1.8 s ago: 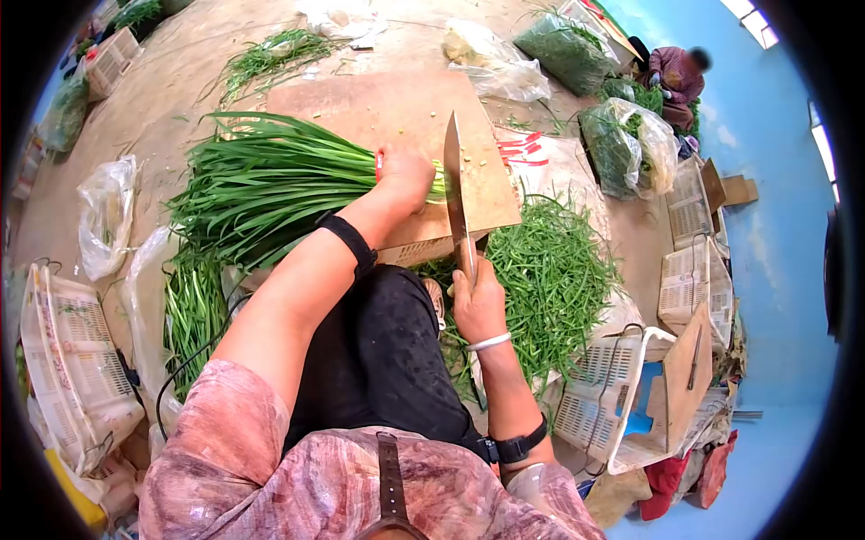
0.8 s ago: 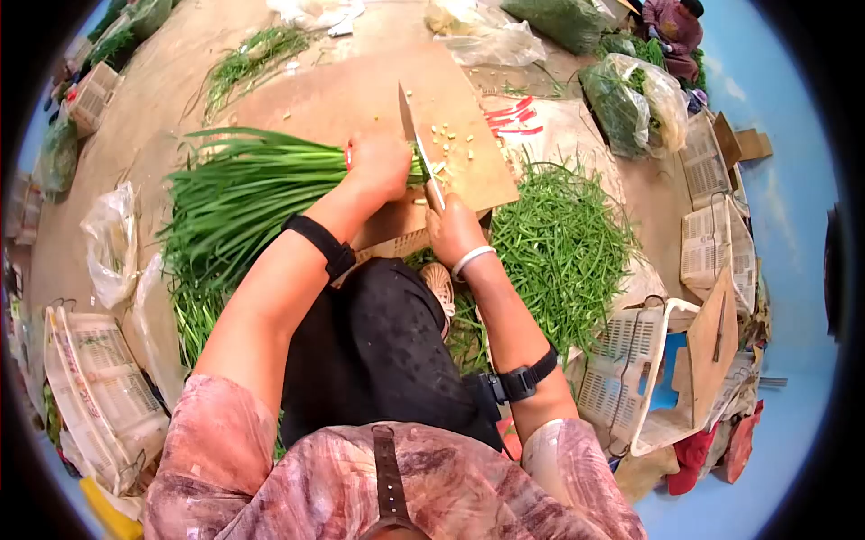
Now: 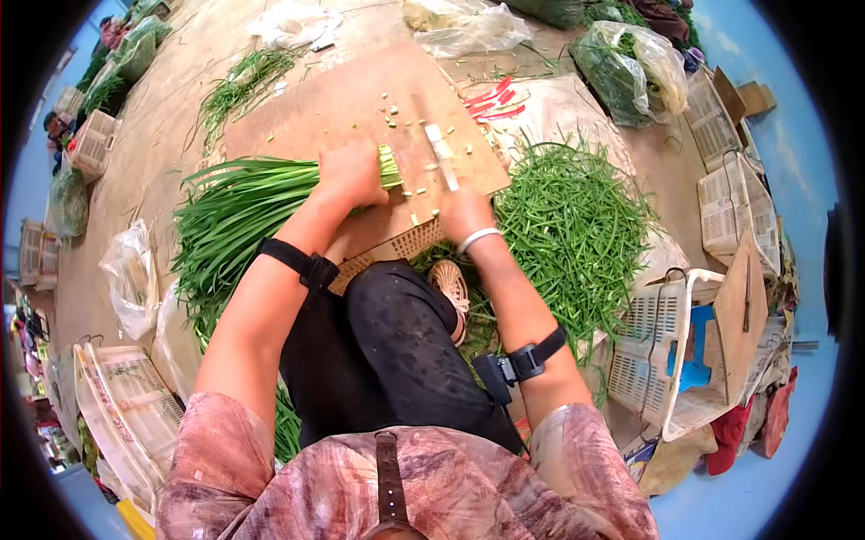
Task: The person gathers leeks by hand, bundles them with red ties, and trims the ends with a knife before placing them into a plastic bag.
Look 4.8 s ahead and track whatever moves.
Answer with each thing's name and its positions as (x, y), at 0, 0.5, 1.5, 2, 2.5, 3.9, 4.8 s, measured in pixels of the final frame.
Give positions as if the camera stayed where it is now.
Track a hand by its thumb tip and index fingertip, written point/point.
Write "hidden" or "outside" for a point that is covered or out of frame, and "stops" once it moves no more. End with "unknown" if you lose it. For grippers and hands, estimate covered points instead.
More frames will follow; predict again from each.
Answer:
leek bundle tied with red band: (274, 200) (284, 188) (159, 329) (147, 502) hidden hidden hidden
knife with wooden handle: (438, 148) (552, 247) hidden hidden hidden (523, 281) (523, 281)
left hand: (375, 188)/(365, 161) (392, 195)/(373, 154) (197, 320)/(109, 289) (155, 515)/(105, 486) unknown
right hand: (450, 191)/(454, 190) (537, 284)/(544, 276) (271, 325)/(285, 193) (181, 492)/(153, 465) (157, 417)/(145, 383) (522, 150)/(520, 158) (406, 1)/(388, 3)

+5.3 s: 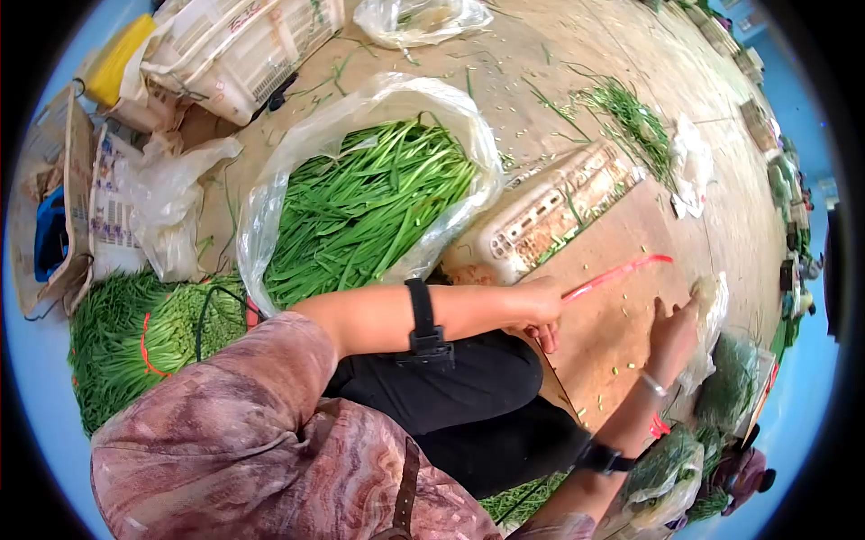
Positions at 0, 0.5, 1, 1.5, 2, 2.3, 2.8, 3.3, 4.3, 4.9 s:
left hand: (555, 318)/(547, 332) (452, 165)/(456, 159) (408, 139)/(398, 115) (417, 145)/(409, 121) (463, 201)/(460, 178) (458, 199)/(449, 169) (453, 198)/(451, 170) (459, 221)/(460, 177) (467, 220)/(465, 185) (472, 227)/(469, 194)
right hand: (660, 298)/(698, 284) (598, 286)/(608, 267) (615, 301)/(631, 285) (611, 303)/(622, 284) stops

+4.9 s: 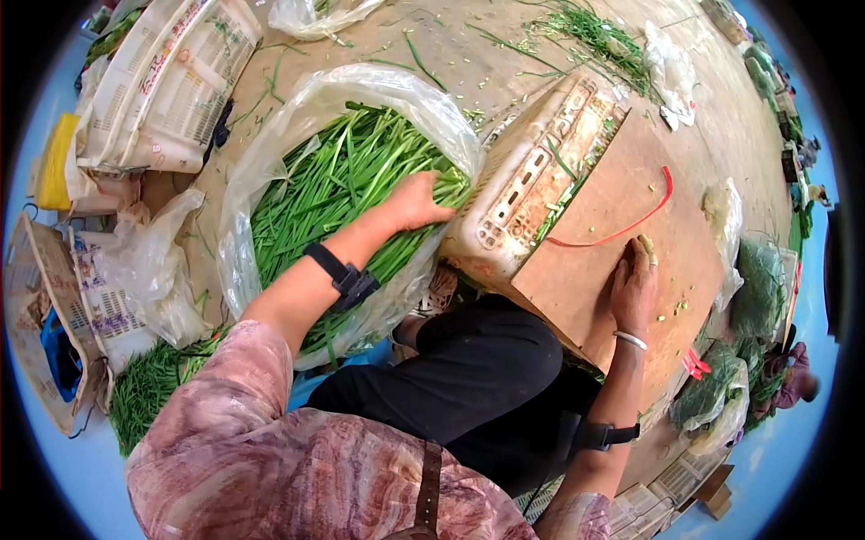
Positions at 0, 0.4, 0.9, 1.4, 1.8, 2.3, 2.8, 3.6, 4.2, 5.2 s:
loose bunch of leeks: (392, 223) (370, 222) (367, 224) (376, 235) (382, 240) (374, 248) (382, 246) (373, 246) (376, 250) (312, 293)
left hand: (453, 214)/(441, 175) (398, 183)/(410, 149) (392, 190)/(402, 158) (418, 204)/(424, 168) (420, 234)/(399, 162) (303, 197)/(316, 176) (408, 187)/(406, 166) (404, 179)/(397, 146) (426, 193)/(422, 160) (421, 201)/(402, 140)
right hand: (628, 257)/(636, 237) (628, 258)/(637, 236) (435, 191)/(460, 160) (376, 188)/(441, 151) (409, 180)/(437, 166) (418, 181)/(432, 171) (417, 186)/(432, 173) (405, 183)/(421, 175) (392, 189)/(406, 180) (336, 251)/(353, 233)

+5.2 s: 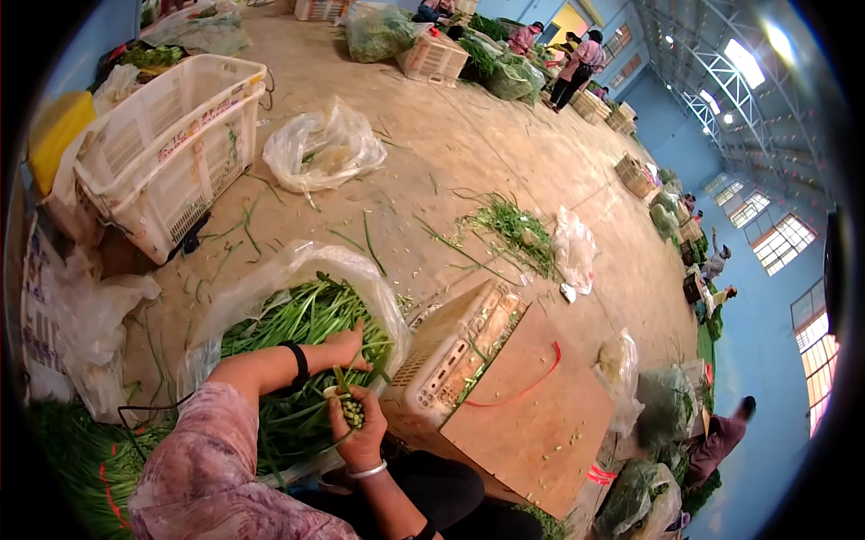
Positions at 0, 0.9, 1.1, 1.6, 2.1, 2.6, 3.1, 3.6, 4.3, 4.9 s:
loose bunch of leeks: (308, 421) (315, 419) (316, 418) (319, 445) (300, 443) (440, 534) outside outside outside outside
left hand: (367, 368)/(357, 317) (369, 374)/(359, 326) (361, 374)/(361, 328) (360, 386)/(358, 329) (343, 418)/(351, 411) (310, 435)/(314, 428) (332, 448)/(348, 426) outside/(677, 533) outside outside
right hand: (332, 395)/(345, 385) (342, 381)/(351, 377) (341, 383)/(350, 379) (342, 426)/(356, 415) (339, 424)/(350, 421) (619, 531)/(620, 509) unknown

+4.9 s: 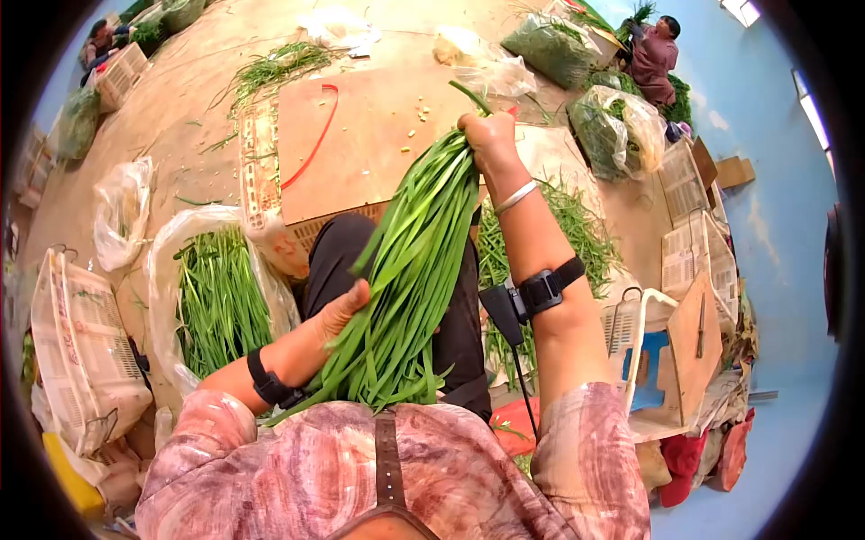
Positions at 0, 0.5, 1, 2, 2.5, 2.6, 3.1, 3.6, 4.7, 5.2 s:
loose bunch of leeks: (406, 263) (434, 281) (432, 254) (418, 269) stops
left hand: (359, 276)/(429, 281) (427, 326)/(436, 314) (406, 293)/(421, 290) (382, 301)/(397, 314) (378, 306)/(403, 303) (379, 307)/(404, 301) (380, 309)/(403, 301) (380, 305)/(402, 305) (384, 311)/(407, 301) (386, 313)/(409, 299)
right hand: (460, 117)/(464, 120) (494, 163)/(498, 170) (566, 206)/(555, 204) (586, 261)/(600, 256) (516, 234)/(509, 228) (526, 227)/(521, 223) (596, 235)/(592, 234) (502, 265)/(502, 254) (530, 247)/(527, 244) (577, 235)/(589, 224)

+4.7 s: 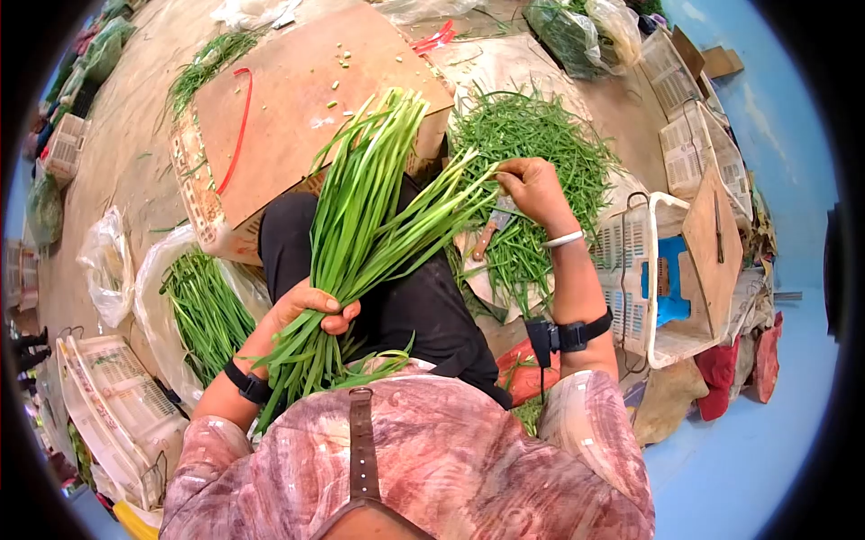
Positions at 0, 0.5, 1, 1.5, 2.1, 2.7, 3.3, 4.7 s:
left hand: (333, 299)/(362, 278) (336, 302)/(363, 275) (332, 304)/(361, 275) (332, 302)/(361, 276) (355, 313)/(362, 291) (355, 309)/(357, 283) (354, 316)/(359, 281) (330, 280)/(318, 250)
right hand: (498, 175)/(494, 171) (555, 147)/(568, 131) (485, 128)/(484, 125) (491, 197)/(489, 188) (446, 133)/(448, 127) (483, 207)/(483, 196) (534, 200)/(523, 186) (501, 146)/(507, 142)

